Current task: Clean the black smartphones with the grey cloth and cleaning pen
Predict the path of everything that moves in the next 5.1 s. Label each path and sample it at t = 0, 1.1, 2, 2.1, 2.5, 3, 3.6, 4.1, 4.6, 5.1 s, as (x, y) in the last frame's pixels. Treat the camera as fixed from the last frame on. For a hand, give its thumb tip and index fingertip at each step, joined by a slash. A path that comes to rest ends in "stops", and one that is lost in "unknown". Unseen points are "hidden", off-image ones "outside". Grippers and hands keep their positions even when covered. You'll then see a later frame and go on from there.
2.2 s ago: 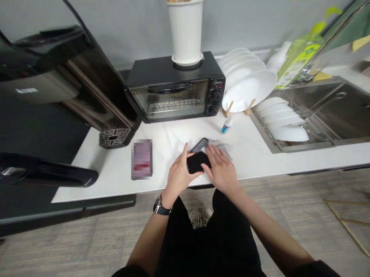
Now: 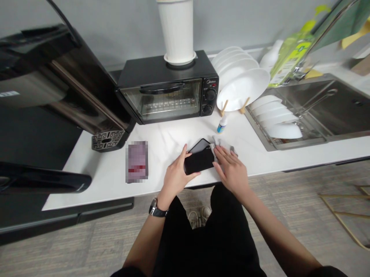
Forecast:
grey cloth: (224, 150) (225, 155) (199, 152) (199, 160) (210, 152) (223, 152) (224, 149) (223, 155) (212, 163) (207, 165)
black smartphone: (203, 159) (204, 161) (212, 159) (211, 159) (204, 162) (204, 160) (204, 161) (204, 162) (207, 160) (211, 159)
right hand: (210, 165)/(209, 151) (213, 169)/(210, 155) (183, 173)/(191, 156) (185, 182)/(189, 164) (195, 167)/(200, 151) (209, 162)/(210, 148) (211, 163)/(211, 149) (215, 167)/(211, 154) (210, 178)/(206, 163) (204, 179)/(199, 167)

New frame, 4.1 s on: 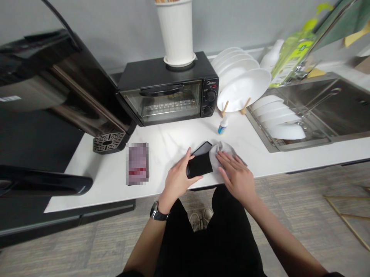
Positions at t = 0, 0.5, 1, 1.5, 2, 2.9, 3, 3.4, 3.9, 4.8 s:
grey cloth: (224, 156) (213, 164) (207, 166) (203, 165) (204, 166) (203, 167) (219, 160) (249, 150) (247, 153) (247, 153)
black smartphone: (205, 163) (208, 161) (212, 161) (213, 159) (214, 160) (214, 161) (204, 165) (206, 161) (197, 166) (197, 161)
left hand: (199, 176)/(190, 147) (197, 175)/(189, 147) (195, 175)/(190, 148) (194, 175)/(191, 147) (195, 175)/(192, 148) (197, 176)/(195, 151) (198, 176)/(195, 151) (197, 173)/(193, 156) (192, 181)/(183, 165) (187, 171)/(182, 161)
right hand: (216, 169)/(212, 155) (211, 179)/(206, 165) (205, 181)/(199, 169) (199, 184)/(196, 167) (199, 184)/(196, 167) (197, 183)/(193, 167) (214, 175)/(211, 160) (234, 150)/(229, 142) (213, 147)/(207, 144) (210, 152)/(208, 145)

